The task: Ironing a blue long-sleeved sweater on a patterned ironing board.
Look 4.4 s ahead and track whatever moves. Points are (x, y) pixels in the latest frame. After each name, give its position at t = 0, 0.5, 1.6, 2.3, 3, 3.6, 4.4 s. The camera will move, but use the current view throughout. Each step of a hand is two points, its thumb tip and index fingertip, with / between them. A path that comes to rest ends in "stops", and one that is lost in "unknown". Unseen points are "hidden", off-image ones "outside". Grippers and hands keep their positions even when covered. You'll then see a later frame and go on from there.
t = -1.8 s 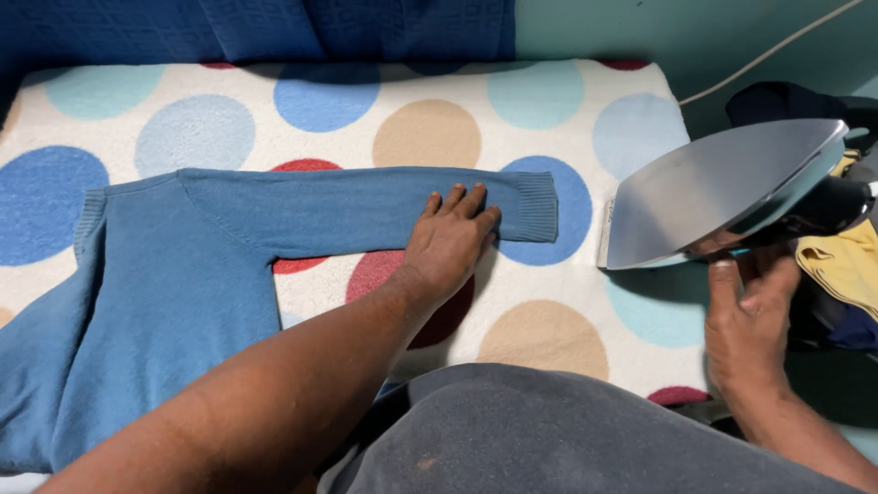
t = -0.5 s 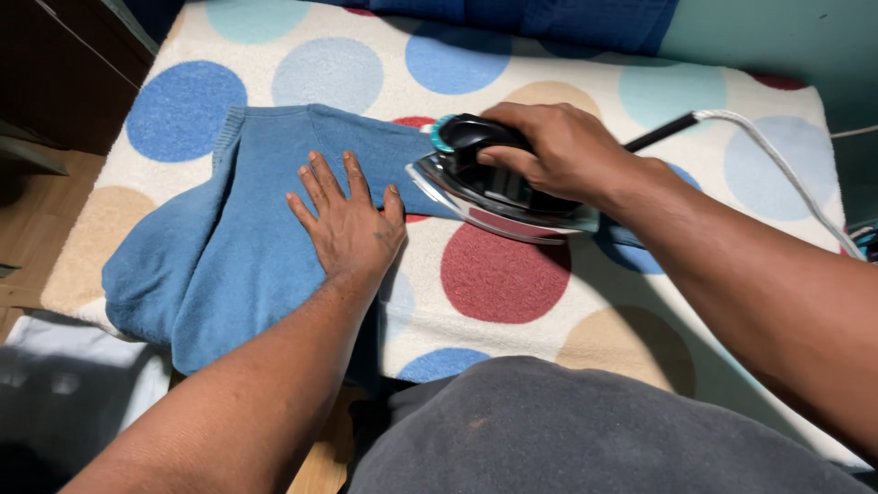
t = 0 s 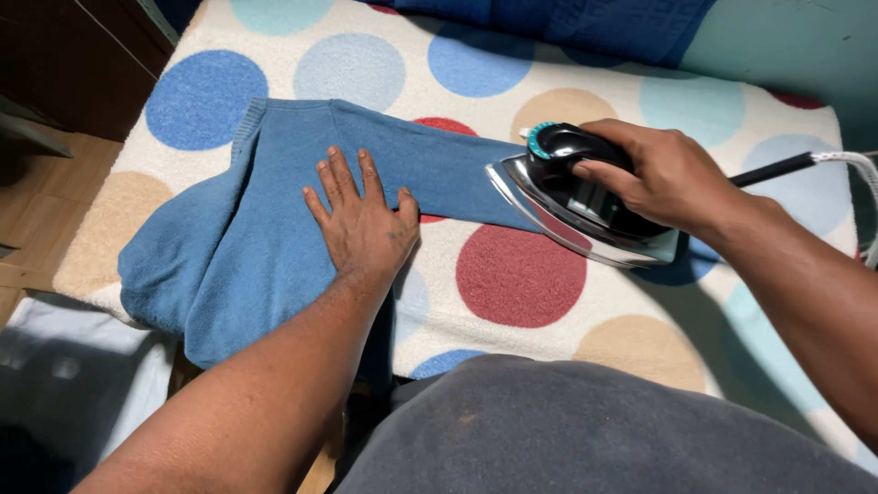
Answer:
black and chrome clothes iron: (583, 199) (458, 155) (498, 164) (448, 160) (405, 156) (348, 153) (343, 144)
blue long-sleeved sweater: (295, 222) (295, 222) (295, 222) (323, 225) (295, 229) (278, 224) (278, 224)
left hand: (400, 194)/(357, 153) (396, 192)/(354, 152) (397, 187)/(350, 147) (254, 158)/(235, 158) (283, 167)/(269, 135) (262, 179)/(238, 134) (254, 169)/(235, 131)
right hand: (571, 176)/(564, 138) (439, 123)/(441, 90) (472, 126)/(473, 95) (428, 124)/(429, 94) (394, 127)/(385, 79) (331, 116)/(312, 67) (327, 109)/(305, 60)

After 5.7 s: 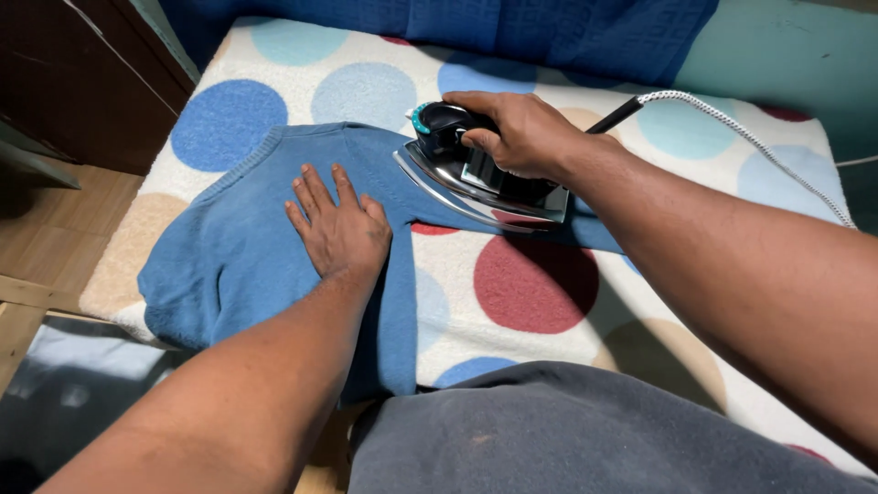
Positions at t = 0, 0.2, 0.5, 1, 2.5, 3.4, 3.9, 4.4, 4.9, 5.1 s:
black and chrome clothes iron: (480, 173) (520, 182) (600, 180) (523, 170) (527, 188) (464, 187) (433, 173) (428, 165) (441, 184) (432, 180)
left hand: (368, 199)/(332, 167) (383, 191)/(344, 163) (384, 189)/(342, 159) (381, 190)/(341, 158) (362, 202)/(328, 172) (361, 211)/(332, 179) (351, 216)/(321, 180) stops
right hand: (463, 144)/(444, 98) (509, 150)/(488, 103) (594, 149)/(575, 105) (512, 141)/(488, 97) (520, 163)/(486, 122) (447, 162)/(424, 121) (431, 145)/(403, 94) (425, 135)/(402, 84) (442, 156)/(414, 105) (438, 158)/(407, 109)

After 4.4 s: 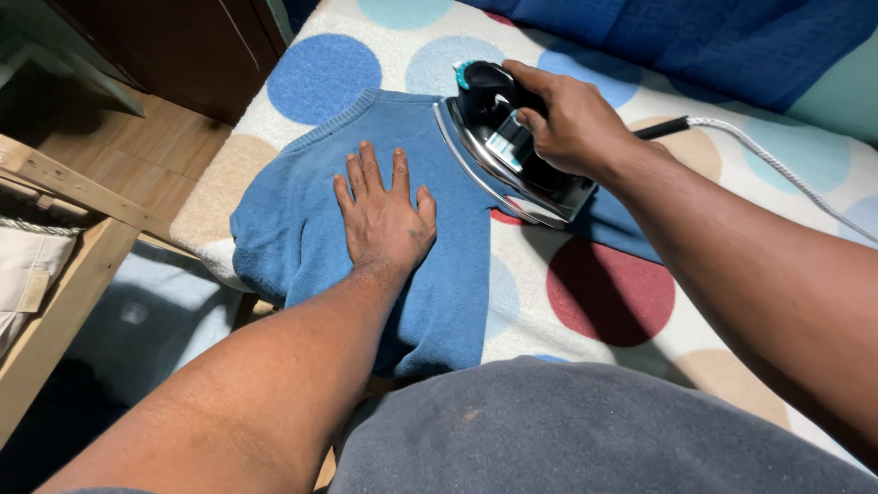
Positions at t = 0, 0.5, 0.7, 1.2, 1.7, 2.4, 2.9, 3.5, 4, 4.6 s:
black and chrome clothes iron: (512, 148) (524, 170) (516, 166) (475, 151) (469, 147) (452, 146) (480, 203) (437, 160) (431, 172) (451, 205)
left hand: (419, 191)/(395, 148) (418, 190)/(393, 149) (420, 191)/(394, 150) (413, 187)/(367, 145) (400, 187)/(385, 147) (393, 183)/(384, 145) (387, 186)/(384, 152) (382, 194)/(377, 154) (374, 196)/(366, 145) (325, 156)/(304, 126)
right hand: (516, 116)/(502, 58) (533, 141)/(512, 83) (528, 143)/(504, 86) (480, 118)/(447, 65) (474, 121)/(451, 61) (456, 116)/(445, 56) (486, 169)/(476, 105) (441, 130)/(433, 66) (441, 143)/(437, 79) (459, 178)/(459, 109)

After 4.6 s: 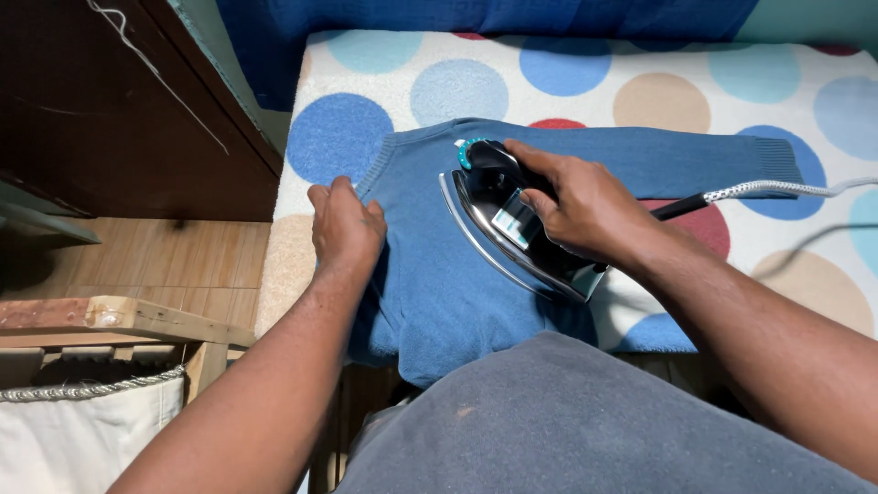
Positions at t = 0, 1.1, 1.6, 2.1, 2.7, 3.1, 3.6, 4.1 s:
black and chrome clothes iron: (519, 222) (492, 195) (528, 222) (538, 213) (528, 189) (520, 203) (528, 212) (533, 194)
blue long-sleeved sweater: (450, 250) (460, 258) (468, 248) stops
left hand: (375, 206)/(348, 184) (375, 194)/(353, 193) (395, 199)/(379, 171) (436, 217)/(411, 180) (439, 213)/(415, 177) (435, 214)/(413, 173) (440, 213)/(438, 170) (447, 203)/(449, 176)
right hand: (522, 197)/(505, 137) (489, 168)/(473, 110) (535, 197)/(520, 139) (542, 187)/(538, 127) (532, 159)/(523, 95) (525, 167)/(525, 103) (536, 176)/(540, 116) (537, 159)/(538, 99)

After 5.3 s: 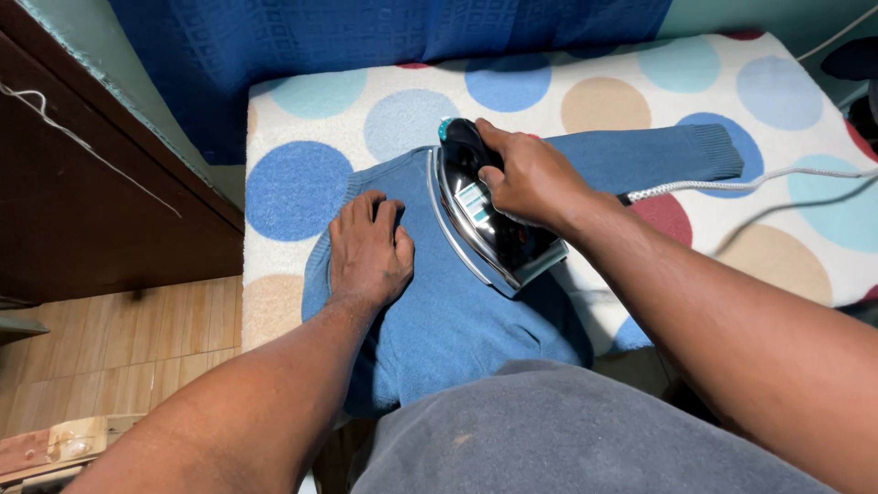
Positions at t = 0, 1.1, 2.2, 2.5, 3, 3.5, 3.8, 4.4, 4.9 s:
black and chrome clothes iron: (490, 209) (519, 254) (499, 207) (527, 258) (501, 208) (525, 216) (530, 241) (528, 229) (523, 212)
left hand: (400, 233)/(397, 205) (399, 233)/(397, 206) (399, 233)/(395, 206) (397, 234)/(395, 208) (398, 233)/(396, 205) (399, 234)/(397, 207) (411, 229)/(386, 207) (410, 231)/(382, 196) (409, 231)/(380, 197)
right hand: (489, 177)/(486, 118) (517, 220)/(514, 158) (495, 177)/(491, 118) (524, 227)/(521, 161) (497, 175)/(493, 115) (527, 184)/(524, 122) (527, 203)/(529, 144) (526, 191)/(529, 138) (524, 180)/(527, 119)

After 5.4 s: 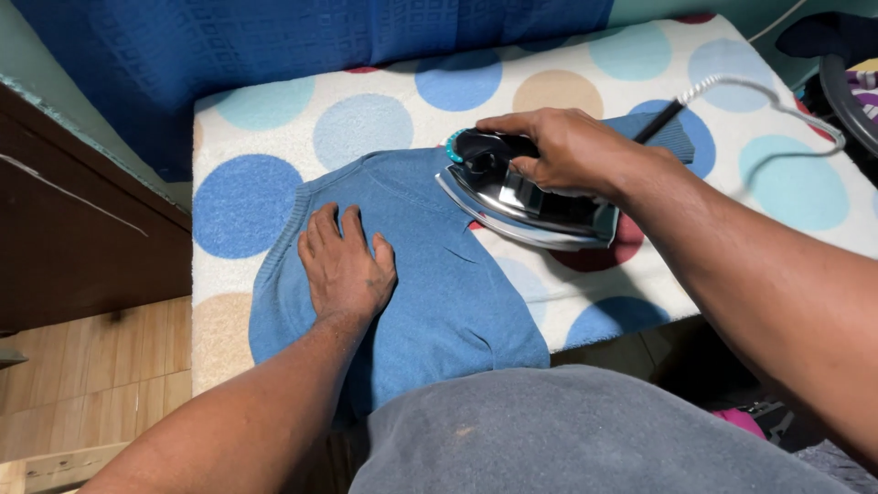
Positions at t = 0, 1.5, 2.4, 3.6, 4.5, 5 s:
black and chrome clothes iron: (524, 195) (571, 161) (548, 159) (562, 161) (634, 151) (589, 161)
left hand: (381, 240)/(352, 208) (393, 223)/(354, 204) (396, 222)/(356, 205) (393, 222)/(354, 205) (464, 217)/(428, 193) (464, 217)/(429, 193)
right hand: (518, 172)/(480, 122) (578, 141)/(534, 108) (557, 137)/(510, 109) (583, 140)/(539, 100) (665, 127)/(616, 100) (613, 142)/(564, 109)

